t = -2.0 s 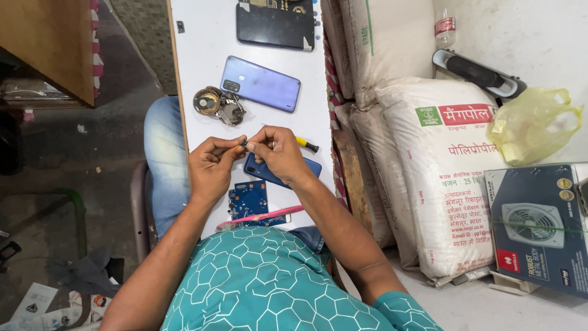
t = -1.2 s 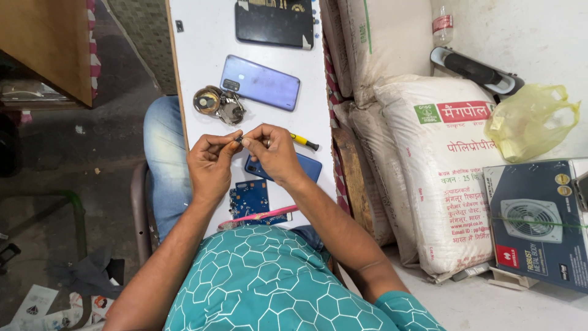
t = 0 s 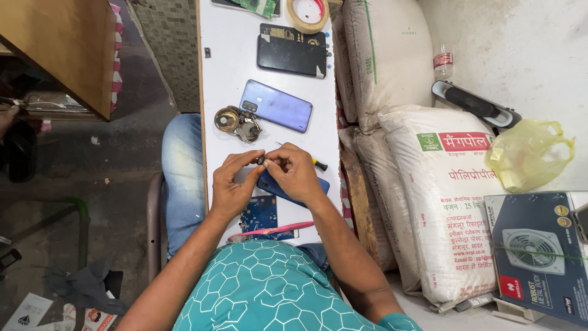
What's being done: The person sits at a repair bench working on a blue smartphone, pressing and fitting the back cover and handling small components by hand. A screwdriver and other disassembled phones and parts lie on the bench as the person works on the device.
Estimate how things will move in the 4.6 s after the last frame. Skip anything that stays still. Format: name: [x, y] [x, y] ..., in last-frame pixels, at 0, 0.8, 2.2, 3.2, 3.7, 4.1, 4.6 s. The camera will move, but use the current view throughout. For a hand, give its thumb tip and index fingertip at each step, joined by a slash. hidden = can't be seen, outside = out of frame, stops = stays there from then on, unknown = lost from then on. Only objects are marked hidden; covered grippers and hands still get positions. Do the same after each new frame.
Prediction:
small round metal component: [260, 160] [259, 172] [268, 158] [265, 150] [261, 153] hidden hidden
left hand: [263, 170]/[261, 152] [260, 181]/[260, 168] [283, 166]/[273, 159] [272, 157]/[267, 148] [266, 159]/[261, 152] [263, 162]/[262, 155] [276, 162]/[269, 156]
right hand: [266, 163]/[265, 161] [265, 178]/[265, 172] [291, 134]/[292, 125] [298, 123]/[295, 119] [296, 126]/[296, 120] [299, 135]/[299, 127] [276, 166]/[271, 150]

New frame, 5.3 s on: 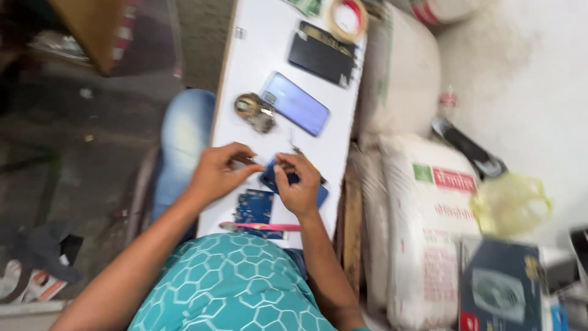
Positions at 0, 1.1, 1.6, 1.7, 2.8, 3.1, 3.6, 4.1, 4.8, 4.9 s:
small round metal component: [256, 160] [243, 159] [245, 161] [245, 160] [254, 167] [255, 164] [257, 158] [262, 155] [269, 155] [269, 154]
pink toothbrush: [262, 226] [261, 222] [292, 183] [290, 183] [284, 172] stops
left hand: [261, 170]/[254, 155] [248, 169]/[241, 152] [249, 172]/[243, 156] [249, 171]/[244, 156] [258, 177]/[254, 162] [264, 172]/[260, 157] [268, 168]/[264, 154] [270, 163]/[264, 150] stops
right hand: [281, 167]/[282, 155] [266, 228]/[268, 220] [290, 196]/[299, 191] [288, 195]/[297, 189] [311, 316]/[322, 306] [279, 107]/[282, 99] [275, 107]/[277, 98] [285, 118]/[287, 101] [287, 152]/[289, 148] [283, 155]/[285, 152]

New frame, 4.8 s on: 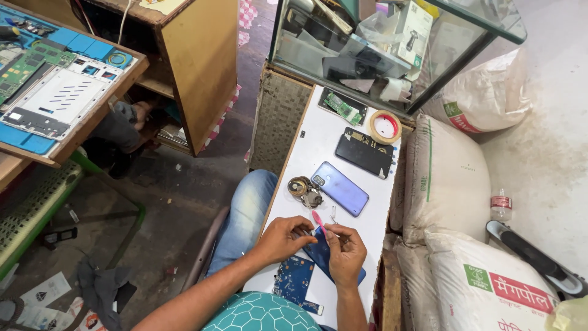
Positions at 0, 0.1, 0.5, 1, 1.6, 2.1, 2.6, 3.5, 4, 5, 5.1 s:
left hand: [315, 240]/[312, 228] [314, 239]/[311, 228] [312, 240]/[311, 229] [313, 242]/[312, 230] [303, 244]/[304, 232] [303, 246]/[301, 233] [304, 247]/[302, 233] [309, 242]/[308, 233] [310, 239]/[310, 231] [311, 243]/[315, 234] [315, 244]/[319, 235]
right hand: [329, 232]/[332, 228] [325, 234]/[328, 231] [317, 236]/[319, 233] [320, 236]/[322, 234] [318, 240]/[320, 238] [313, 240]/[315, 239] [313, 239]/[316, 239] [316, 235]/[318, 235] [317, 232]/[321, 232] [319, 240]/[321, 239] [322, 242]/[324, 240]

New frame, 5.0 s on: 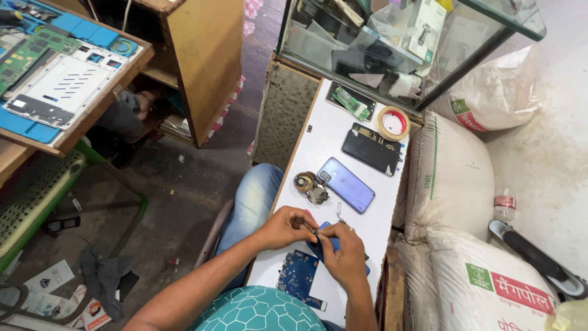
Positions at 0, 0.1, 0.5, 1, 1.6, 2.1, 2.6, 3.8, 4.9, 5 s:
small round metal component: [315, 232] [319, 232] [316, 227] [316, 225] [314, 230] [303, 229] [300, 227] [304, 230] [293, 225] [295, 226]
left hand: [314, 238]/[318, 230] [318, 239]/[322, 230] [316, 229]/[320, 222] [316, 227]/[320, 221] [315, 232]/[320, 225] [299, 231]/[305, 224] [294, 228]/[299, 224] [302, 240]/[304, 226] [293, 232]/[297, 221] [295, 233]/[299, 222]
right hand: [322, 235]/[324, 234] [325, 237]/[327, 236] [322, 230]/[326, 231] [320, 229]/[325, 230] [318, 231]/[323, 232] [311, 230]/[317, 232] [308, 230]/[315, 232] [327, 201]/[327, 199] [332, 224]/[340, 215] [329, 217]/[338, 209]

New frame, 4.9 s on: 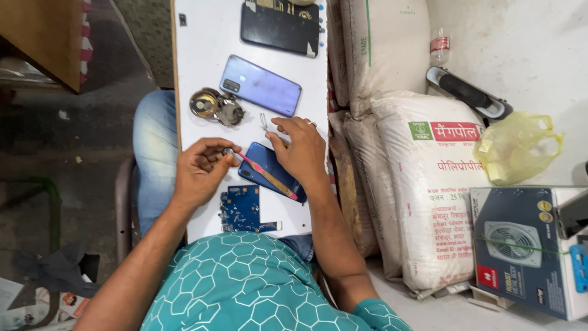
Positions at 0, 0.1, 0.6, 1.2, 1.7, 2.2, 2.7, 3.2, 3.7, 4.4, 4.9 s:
small round metal component: [228, 152] [231, 151] [258, 155] [260, 154] [261, 154] [247, 158] [250, 161] [226, 164] [215, 156] [219, 149] [221, 157]
pink toothbrush: [266, 174] [266, 174] [266, 174] [266, 174] [266, 174] [269, 172] [267, 70] [261, 50] stops
left hand: [231, 159]/[230, 145] [233, 159]/[233, 145] [258, 163]/[259, 150] [262, 163]/[261, 149] [263, 163]/[261, 149] [247, 167]/[245, 151] [251, 171]/[249, 156] [231, 175]/[223, 161] [221, 164]/[214, 150] [225, 157]/[220, 143] [225, 166]/[220, 152]
right hand: [269, 136]/[274, 122] [265, 129]/[271, 116] [276, 116]/[274, 107] [268, 109]/[263, 103] [290, 138]/[286, 131] [275, 181]/[282, 171] [283, 82]/[288, 77] [333, 135]/[341, 127] [329, 134]/[335, 131] [331, 132]/[335, 132] [331, 139]/[333, 139]

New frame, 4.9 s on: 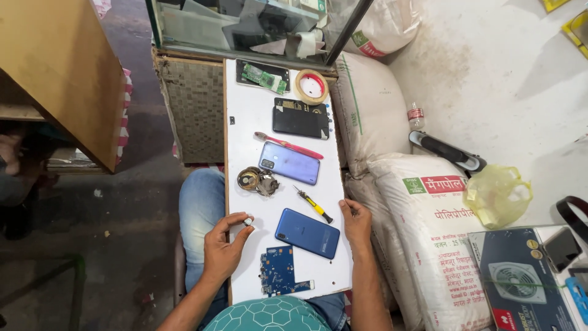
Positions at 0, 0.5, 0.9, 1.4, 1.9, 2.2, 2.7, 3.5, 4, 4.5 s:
small round metal component: [248, 222] [259, 218] [264, 205] [259, 200] [263, 194] [265, 193] [253, 182] [224, 180] [209, 183] [213, 194]
left hand: [252, 229]/[247, 217] [262, 225]/[257, 213] [267, 214]/[261, 201] [262, 210]/[257, 197] [268, 203]/[262, 190] [270, 204]/[263, 190] [259, 193]/[251, 181] [228, 188]/[222, 176] [211, 193]/[205, 181] [215, 203]/[210, 192]
right hand: [339, 198]/[340, 198] [345, 190]/[343, 195] [350, 183]/[347, 188] [345, 182]/[345, 195] [362, 179]/[358, 187] [364, 180]/[362, 189] [358, 174]/[359, 186] [343, 174]/[345, 182] [334, 177]/[333, 185] [328, 184]/[327, 190]

